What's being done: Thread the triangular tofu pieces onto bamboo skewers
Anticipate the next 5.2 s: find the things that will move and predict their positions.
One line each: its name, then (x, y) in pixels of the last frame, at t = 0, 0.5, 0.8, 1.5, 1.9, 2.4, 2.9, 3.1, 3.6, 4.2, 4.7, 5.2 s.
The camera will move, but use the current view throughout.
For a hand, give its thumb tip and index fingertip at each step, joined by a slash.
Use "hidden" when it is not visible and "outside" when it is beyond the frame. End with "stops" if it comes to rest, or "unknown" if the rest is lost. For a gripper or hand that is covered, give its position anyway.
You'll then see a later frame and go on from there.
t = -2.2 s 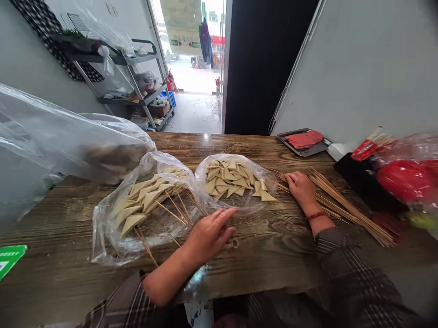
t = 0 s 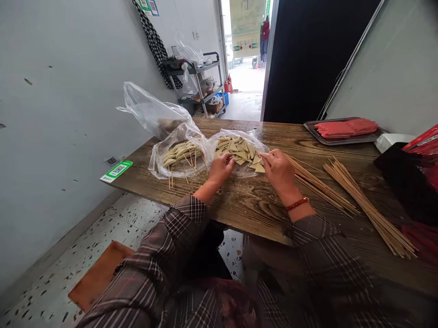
bamboo skewer: (266, 157) (262, 157) (260, 159) (244, 149) (244, 165) (245, 166) stops
triangular tofu piece: hidden hidden (232, 148) (235, 150) (234, 152) (236, 154) (237, 154) (237, 154) (236, 154) (239, 154) (239, 153) (231, 150)
left hand: (234, 161)/(234, 157) (236, 148)/(232, 148) (233, 149)/(231, 150) (236, 155)/(237, 148) (233, 150)/(234, 150) (235, 152)/(239, 151) (235, 153)/(237, 151) (235, 153)/(237, 151) (235, 152)/(238, 151) (238, 155)/(241, 151) (236, 151)/(245, 152) (229, 145)/(236, 153)
right hand: (263, 157)/(260, 156) (261, 159)/(256, 156) (260, 161)/(255, 157) (244, 151)/(242, 148) (244, 168)/(240, 163) (244, 169)/(239, 163) (245, 169)/(239, 163) (244, 169)/(239, 163) (245, 169)/(239, 163) (245, 167)/(239, 163) (245, 167)/(242, 166) (243, 170)/(240, 169)

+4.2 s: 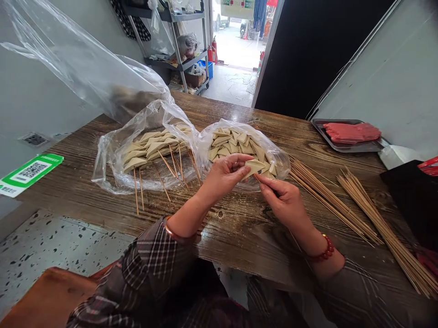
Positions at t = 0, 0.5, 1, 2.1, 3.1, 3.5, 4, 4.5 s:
bamboo skewer: (262, 185) (262, 186) (258, 186) (254, 183) (277, 182) (273, 183) stops
triangular tofu piece: (255, 167) (257, 167) (248, 164) (246, 162) (272, 160) (267, 161) stops
left hand: (254, 169)/(256, 160) (258, 167)/(263, 164) (249, 158)/(254, 168) (248, 160)/(254, 163) (238, 163)/(240, 161) (243, 171)/(233, 171) (251, 170)/(239, 166) (237, 158)/(237, 156)
right hand: (261, 186)/(251, 177) (261, 186)/(254, 181) (257, 189)/(251, 185) (255, 188)/(249, 187) (275, 174)/(267, 168) (270, 177)/(263, 171) stops

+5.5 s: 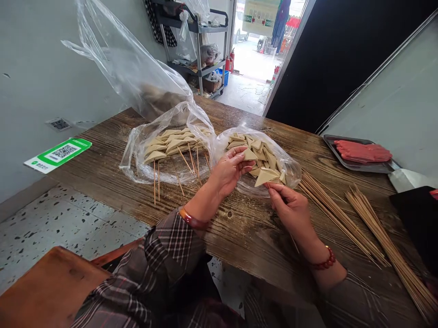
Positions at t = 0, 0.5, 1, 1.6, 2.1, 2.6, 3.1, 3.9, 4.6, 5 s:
triangular tofu piece: (250, 155) (247, 164) (247, 160) (243, 156) (250, 158) (248, 159) (249, 157) (248, 155) (250, 156) (253, 157)
left hand: (246, 155)/(247, 151) (249, 161)/(247, 157) (255, 163)/(252, 157) (252, 161)/(246, 157) (248, 153)/(248, 154) (245, 156)/(247, 154) (246, 157)/(246, 158) (243, 155)/(246, 157) (247, 157)/(246, 157) (250, 157)/(251, 157)

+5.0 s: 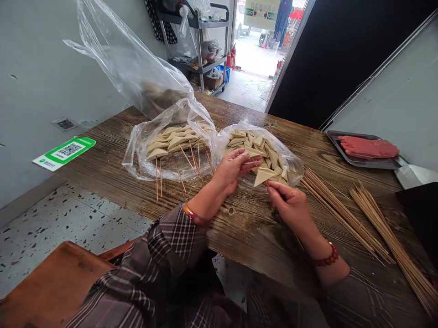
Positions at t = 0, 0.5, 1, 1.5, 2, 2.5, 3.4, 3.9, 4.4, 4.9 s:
left hand: (251, 153)/(252, 153) (252, 150)/(257, 151) (258, 153)/(262, 156) (255, 152)/(262, 150) (259, 156)/(258, 160) (253, 152)/(260, 149) (258, 155)/(260, 152) (261, 157)/(264, 154) (259, 156)/(262, 153) (259, 154)/(264, 156)

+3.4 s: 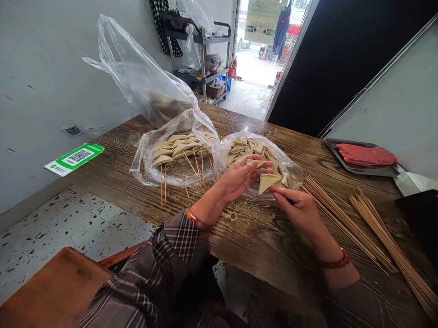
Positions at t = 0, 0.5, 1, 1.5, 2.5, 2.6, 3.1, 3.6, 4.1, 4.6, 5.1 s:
triangular tofu piece: (269, 181) (268, 181) (268, 182) (269, 183) (266, 181) (266, 182) (268, 177) (265, 173) (271, 180) (263, 183) (265, 182)
triangular tofu piece: (257, 163) (255, 162) (255, 161) (258, 164) (261, 166) (261, 166) (260, 165) (257, 168) (267, 173) (256, 165) (262, 168)
left hand: (259, 162)/(261, 160) (262, 164)/(265, 161) (260, 163)/(263, 160) (260, 161)/(265, 164) (263, 162)/(266, 165) (263, 163)/(268, 165) (264, 161)/(267, 167) (265, 167)/(265, 168) (276, 175)/(277, 182) (253, 155)/(258, 160) (265, 161)/(268, 167)

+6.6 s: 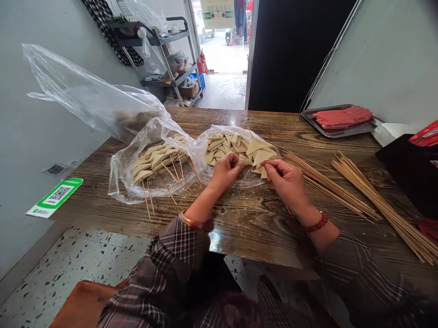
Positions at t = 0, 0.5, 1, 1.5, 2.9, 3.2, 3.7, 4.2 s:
bamboo skewer: (268, 170) (263, 174) (258, 178) (259, 178) (254, 182) stops
triangular tofu piece: (262, 157) (257, 162) (252, 169) (252, 169) (247, 176) stops
triangular tofu piece: (257, 146) (250, 153) (244, 160) (244, 161) (238, 168) stops
triangular tofu piece: (244, 159) (231, 149) (234, 153) (232, 158) (220, 151) (221, 152) stops
left hand: (246, 165)/(241, 166) (228, 152)/(225, 148) (235, 154)/(233, 150) (237, 158)/(246, 155) (213, 152)/(220, 144) (215, 153)/(221, 146) (218, 152)/(222, 148) (217, 150)/(219, 150)
right hand: (266, 165)/(260, 167) (261, 171)/(257, 171) (255, 178)/(251, 179) (256, 177)/(252, 178) (253, 184)/(249, 184) stops

